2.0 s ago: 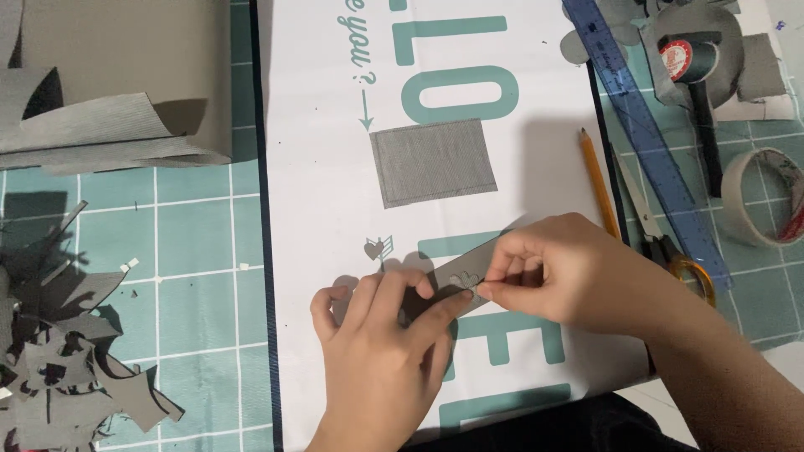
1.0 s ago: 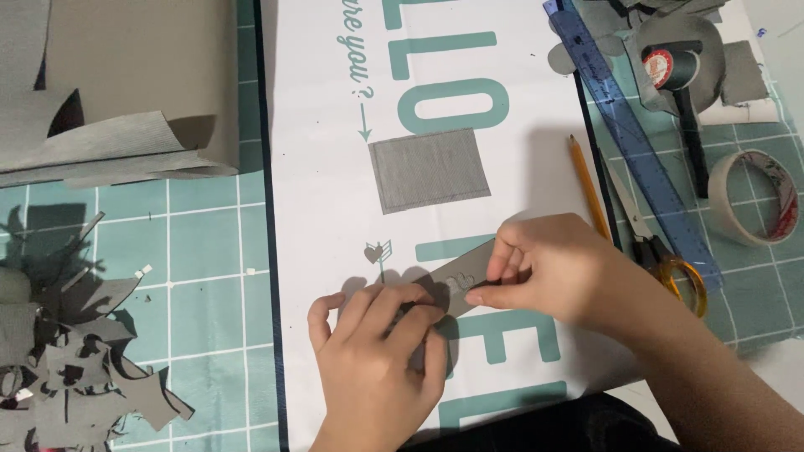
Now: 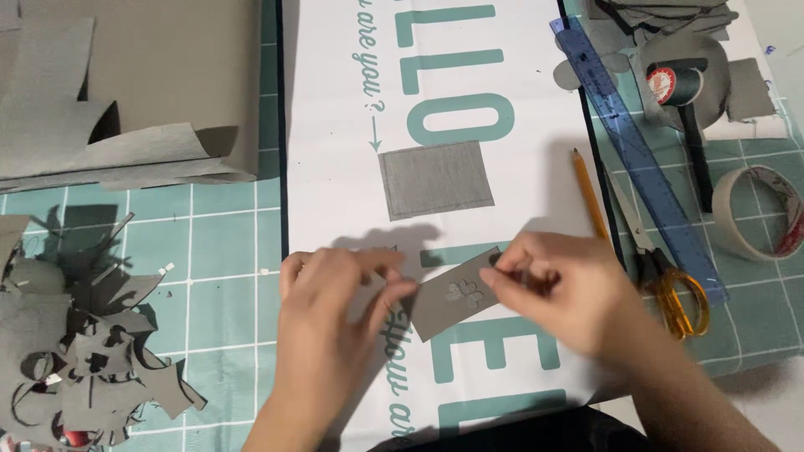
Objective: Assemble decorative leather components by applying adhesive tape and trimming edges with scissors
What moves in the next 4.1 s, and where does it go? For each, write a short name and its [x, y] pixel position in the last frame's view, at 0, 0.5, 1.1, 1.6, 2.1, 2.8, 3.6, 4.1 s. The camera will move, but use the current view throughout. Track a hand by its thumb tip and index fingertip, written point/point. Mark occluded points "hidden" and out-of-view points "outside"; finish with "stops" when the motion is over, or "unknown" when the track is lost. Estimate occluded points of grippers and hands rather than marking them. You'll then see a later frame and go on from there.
small grey leather heart: [427, 306] [472, 356] [464, 305] [463, 304] [463, 304] [464, 297] hidden hidden
left hand: [408, 282]/[403, 286] [437, 376]/[476, 365] [439, 313]/[438, 294] [444, 321]/[439, 301] [444, 321]/[440, 293] [433, 314]/[456, 288] [440, 320]/[460, 292] [433, 323]/[440, 305]
right hand: [488, 293]/[498, 295] [483, 365]/[487, 351] [478, 310]/[476, 323] [473, 306]/[477, 323] [470, 308]/[475, 323] [478, 303]/[480, 322] [474, 317]/[486, 325] [483, 317]/[477, 300]

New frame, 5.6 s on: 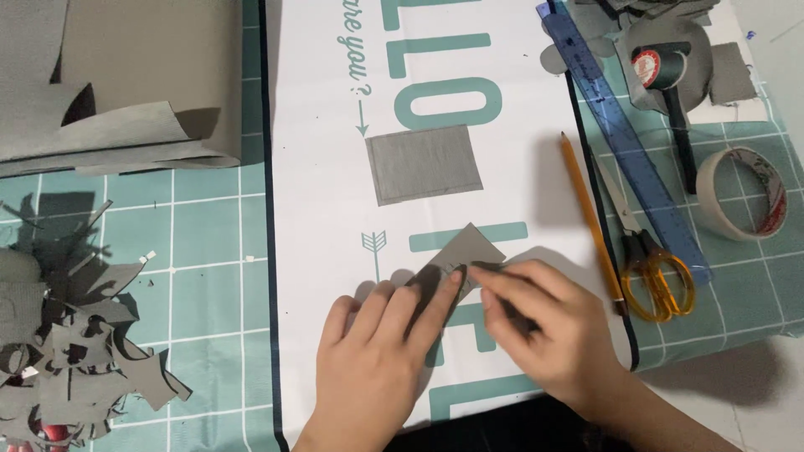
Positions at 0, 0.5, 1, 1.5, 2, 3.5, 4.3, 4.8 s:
grey leather strip with clover decoration: [450, 276] [453, 281] [453, 288] [450, 248] [448, 250] [455, 247] [451, 265] [447, 262]
left hand: [417, 311]/[457, 272] [408, 316]/[441, 276] [454, 321]/[431, 274] [435, 260]/[437, 250] [452, 278]/[435, 257] [414, 254]/[438, 253] [458, 279]/[423, 226] [453, 283]/[432, 256]
right hand: [488, 296]/[472, 270] [506, 263]/[503, 271] [479, 282]/[498, 268] [476, 260]/[476, 258] [471, 264]/[474, 259] [500, 233]/[507, 282] [638, 239]/[650, 237] [648, 293]/[673, 284]

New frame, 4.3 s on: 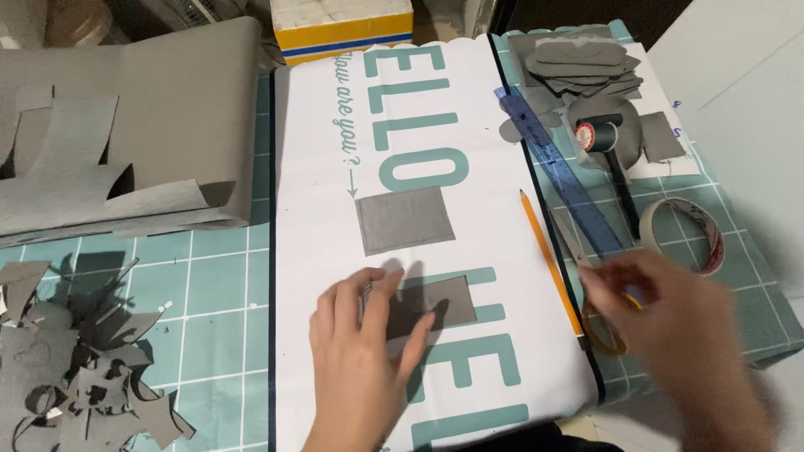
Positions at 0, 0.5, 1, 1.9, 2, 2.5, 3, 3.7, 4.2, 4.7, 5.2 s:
grey leather strip with clover decoration: [422, 305] [423, 303] [425, 317] [451, 265] [438, 272] [432, 269] [439, 275] [441, 286] [442, 287] [440, 284] [453, 276]
orange-handled scissors: [583, 261] [592, 276] [661, 270] [564, 244] [551, 265] [510, 351] [493, 336] [502, 345] [512, 355] [500, 339] [504, 337]
left hand: [429, 317]/[398, 272] [430, 322]/[410, 298] [432, 326]/[417, 274] [448, 271]/[410, 299] [432, 263]/[431, 271] [421, 265]/[404, 304] [428, 270]/[397, 309] [418, 270]/[410, 312] [410, 265]/[384, 317] [408, 265]/[385, 316] [433, 281]/[421, 305]
right hand: [587, 278]/[599, 276] [608, 328]/[631, 319] [685, 323]/[681, 296] [477, 299]/[500, 290] [501, 336]/[515, 314] [471, 354]/[484, 358] [448, 374]/[473, 368] [509, 414]/[542, 395] [543, 437]/[534, 347] [511, 394]/[542, 399] [511, 409]/[535, 394]

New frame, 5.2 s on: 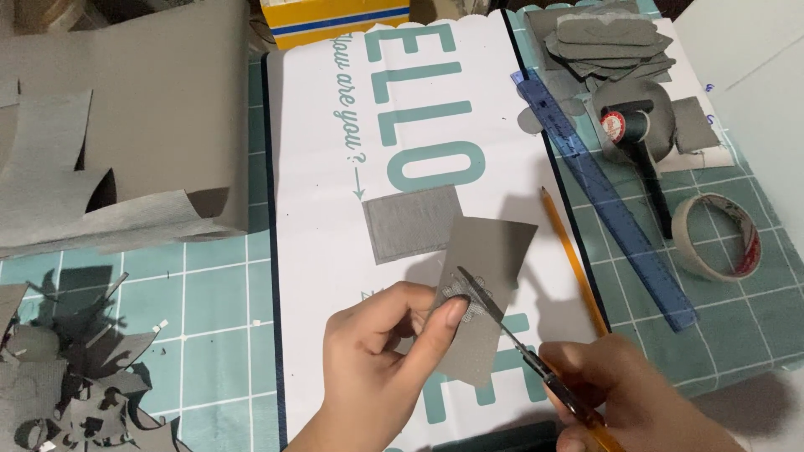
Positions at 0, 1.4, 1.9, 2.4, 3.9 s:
grey leather strip with clover decoration: [477, 301] [466, 304] [462, 322] [470, 319] [490, 294]
orange-handled scissors: [530, 359] [535, 367] [527, 372] [528, 384] [642, 261]
left hand: [455, 308]/[442, 335] [464, 322]/[441, 356] [447, 298]/[392, 341] [449, 305]/[451, 294] [471, 310]/[457, 340]
right hand: [537, 435]/[559, 413] [542, 421]/[545, 418] [517, 410]/[526, 410] [516, 418]/[536, 428] [632, 312]/[664, 294]

